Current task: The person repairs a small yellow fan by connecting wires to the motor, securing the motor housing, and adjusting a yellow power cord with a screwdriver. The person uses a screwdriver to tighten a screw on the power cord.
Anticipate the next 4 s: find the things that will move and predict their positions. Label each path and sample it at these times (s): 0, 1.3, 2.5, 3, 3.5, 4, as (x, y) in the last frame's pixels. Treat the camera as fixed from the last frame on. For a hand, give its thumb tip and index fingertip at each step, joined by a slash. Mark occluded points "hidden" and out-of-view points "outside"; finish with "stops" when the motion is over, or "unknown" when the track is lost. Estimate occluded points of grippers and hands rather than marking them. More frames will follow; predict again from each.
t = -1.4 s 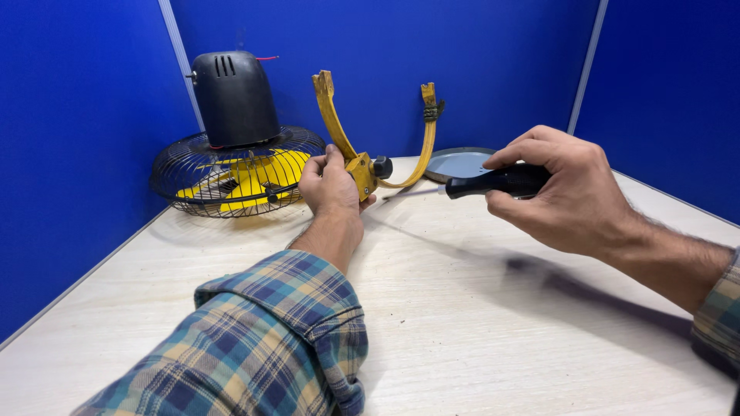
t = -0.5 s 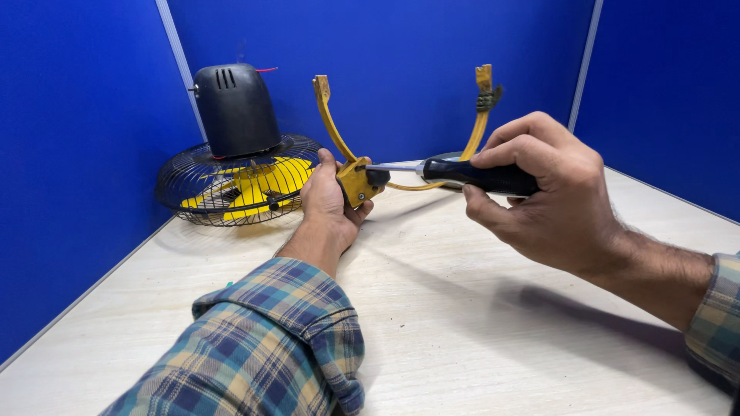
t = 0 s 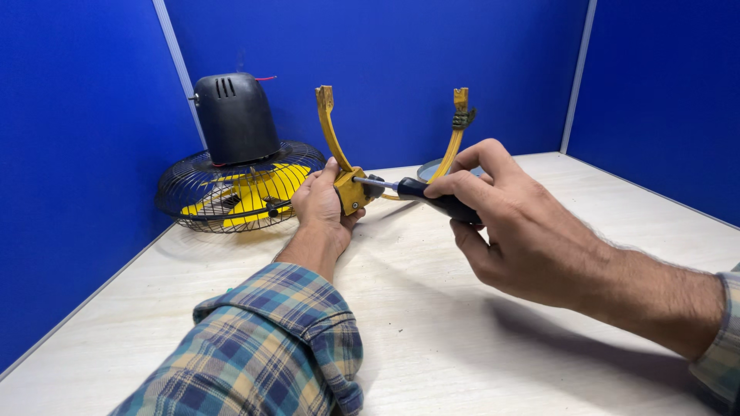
yellow curved fan bracket with black knob: (351, 191) (354, 184) (363, 182) (368, 180) (363, 180) (360, 180)
black-handled screwdriver: (421, 192) (424, 182) (437, 190) (443, 191) (438, 192) (437, 188)
left hand: (332, 158)/(337, 170) (335, 165)/(343, 169) (343, 164)/(348, 172) (347, 160)/(350, 171) (343, 160)/(346, 171) (341, 162)/(349, 168)
right hand: (454, 223)/(436, 188) (445, 201)/(434, 176) (454, 202)/(451, 190) (456, 204)/(460, 199) (457, 195)/(459, 191) (458, 204)/(460, 187)

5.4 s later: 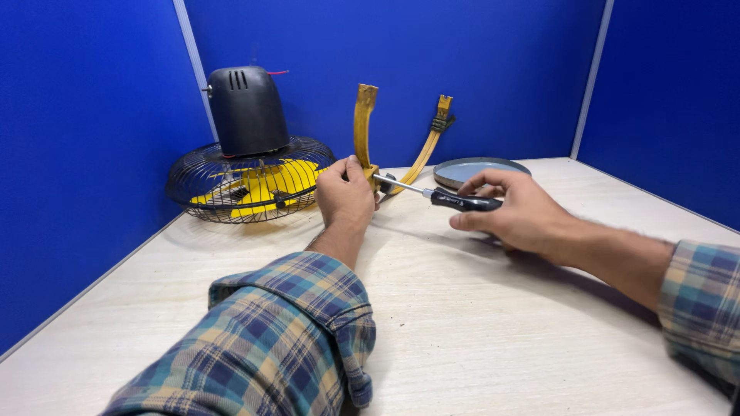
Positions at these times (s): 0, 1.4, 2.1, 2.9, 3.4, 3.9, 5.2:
left hand: (355, 156)/(370, 166) (352, 162)/(359, 166) stops
right hand: (458, 207)/(458, 199) (463, 205)/(459, 201) (450, 219)/(446, 215) (455, 208)/(459, 208) (447, 198)/(448, 219) (446, 208)/(439, 187) (451, 200)/(447, 202)

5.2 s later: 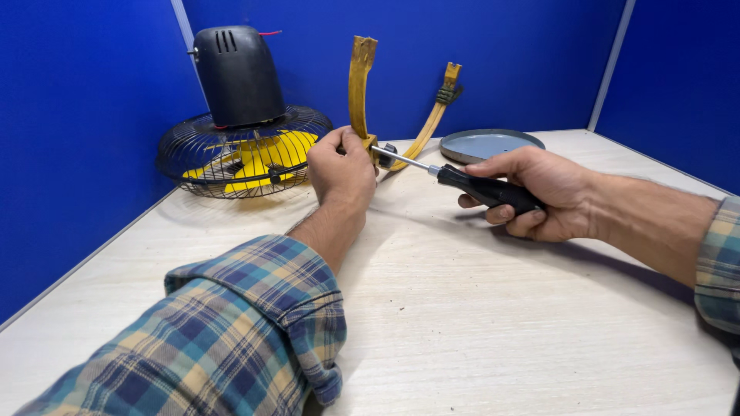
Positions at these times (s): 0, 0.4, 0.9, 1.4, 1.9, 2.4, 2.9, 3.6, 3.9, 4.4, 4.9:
black-handled screwdriver: (456, 178) (453, 167) (454, 184) (454, 180) (453, 171) (453, 179) (455, 167) (458, 163) (458, 163) (454, 172) (458, 165)
left hand: (351, 133)/(361, 136) (350, 133)/(360, 137) (352, 133)/(360, 136) (373, 149)/(356, 130) (377, 158)/(354, 136) (375, 162)/(356, 133) (375, 167)/(352, 135) stops
right hand: (464, 174)/(459, 175) (466, 184)/(456, 165) (470, 204)/(469, 187) (457, 172)/(457, 190) (469, 188)/(464, 162) (471, 206)/(470, 184) (472, 184)/(467, 163) (481, 186)/(473, 163) (479, 178)/(472, 160) (480, 200)/(473, 168) (483, 174)/(479, 170)

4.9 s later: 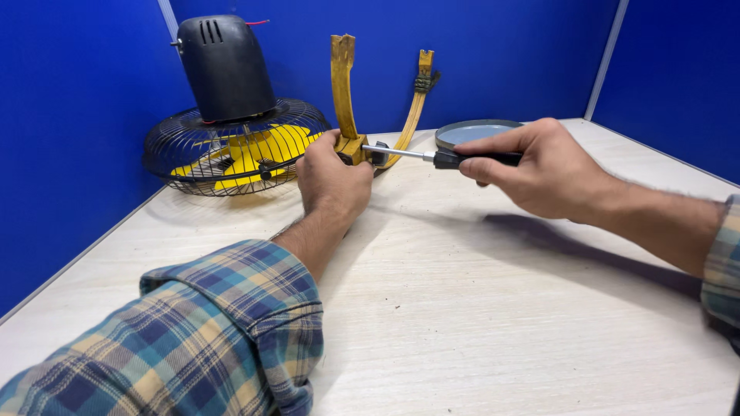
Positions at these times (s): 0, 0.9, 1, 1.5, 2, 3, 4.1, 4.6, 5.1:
black-handled screwdriver: (447, 159) (444, 153) (447, 163) (442, 145) (459, 154) (458, 159) (447, 148) (443, 157) (453, 169)
left hand: (366, 166)/(346, 139) (365, 164)/(343, 144) (364, 163)/(346, 144) (365, 167)/(343, 150) (375, 168)/(356, 151) (373, 170)/(355, 155) (368, 170)/(348, 161) (366, 169)/(350, 159) (370, 169)/(354, 152)
right hand: (473, 169)/(469, 164) (474, 158)/(478, 158) (465, 151)/(470, 177) (470, 163)/(467, 135) (479, 139)/(484, 164) (487, 163)/(469, 158) (478, 164)/(475, 147) (475, 177)/(465, 146) (470, 163)/(468, 182)

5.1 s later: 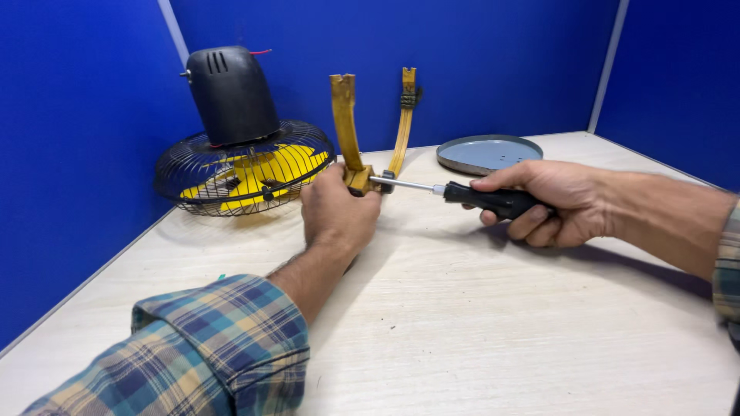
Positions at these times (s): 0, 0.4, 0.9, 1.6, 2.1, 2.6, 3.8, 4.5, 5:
yellow curved fan bracket with black knob: (360, 178) (376, 171) (372, 196) (397, 176) (421, 184) (427, 190) (432, 186) stops
black-handled screwdriver: (458, 194) (473, 191) (489, 203) (481, 205) (481, 205) hidden hidden hidden hidden
left hand: (377, 192)/(361, 176) (393, 189)/(348, 140) (370, 170)/(369, 178) (388, 154)/(397, 154) (441, 211)/(388, 122) (445, 218)/(397, 133) (443, 218)/(405, 136) stops
right hand: (475, 186)/(474, 205) (496, 187)/(492, 199) (508, 197)/(511, 202) (475, 183)/(467, 174) (455, 172)/(443, 175) (461, 169)/(452, 194) (458, 186)/(452, 177) (461, 159)/(460, 204) (463, 172)/(455, 195)

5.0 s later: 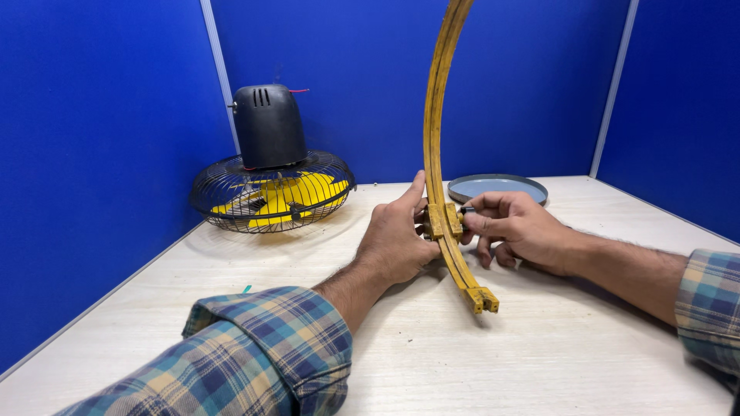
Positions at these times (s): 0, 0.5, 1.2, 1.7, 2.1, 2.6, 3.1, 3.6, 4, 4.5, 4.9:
left hand: (452, 248)/(421, 170) (454, 243)/(422, 169) (452, 242)/(419, 167) (454, 244)/(427, 167) (448, 243)/(419, 173) (448, 239)/(418, 170) (450, 237)/(418, 169) (452, 233)/(423, 166) (459, 237)/(430, 171) (457, 239)/(424, 170) (463, 230)/(422, 161)
right hand: (473, 207)/(465, 227) (479, 195)/(475, 231) (478, 197)/(463, 216) (466, 193)/(465, 237) (467, 202)/(463, 239) (474, 200)/(463, 226) (471, 206)/(462, 221) (473, 198)/(464, 227) (472, 195)/(467, 230) (475, 199)/(477, 236) (480, 196)/(467, 209)

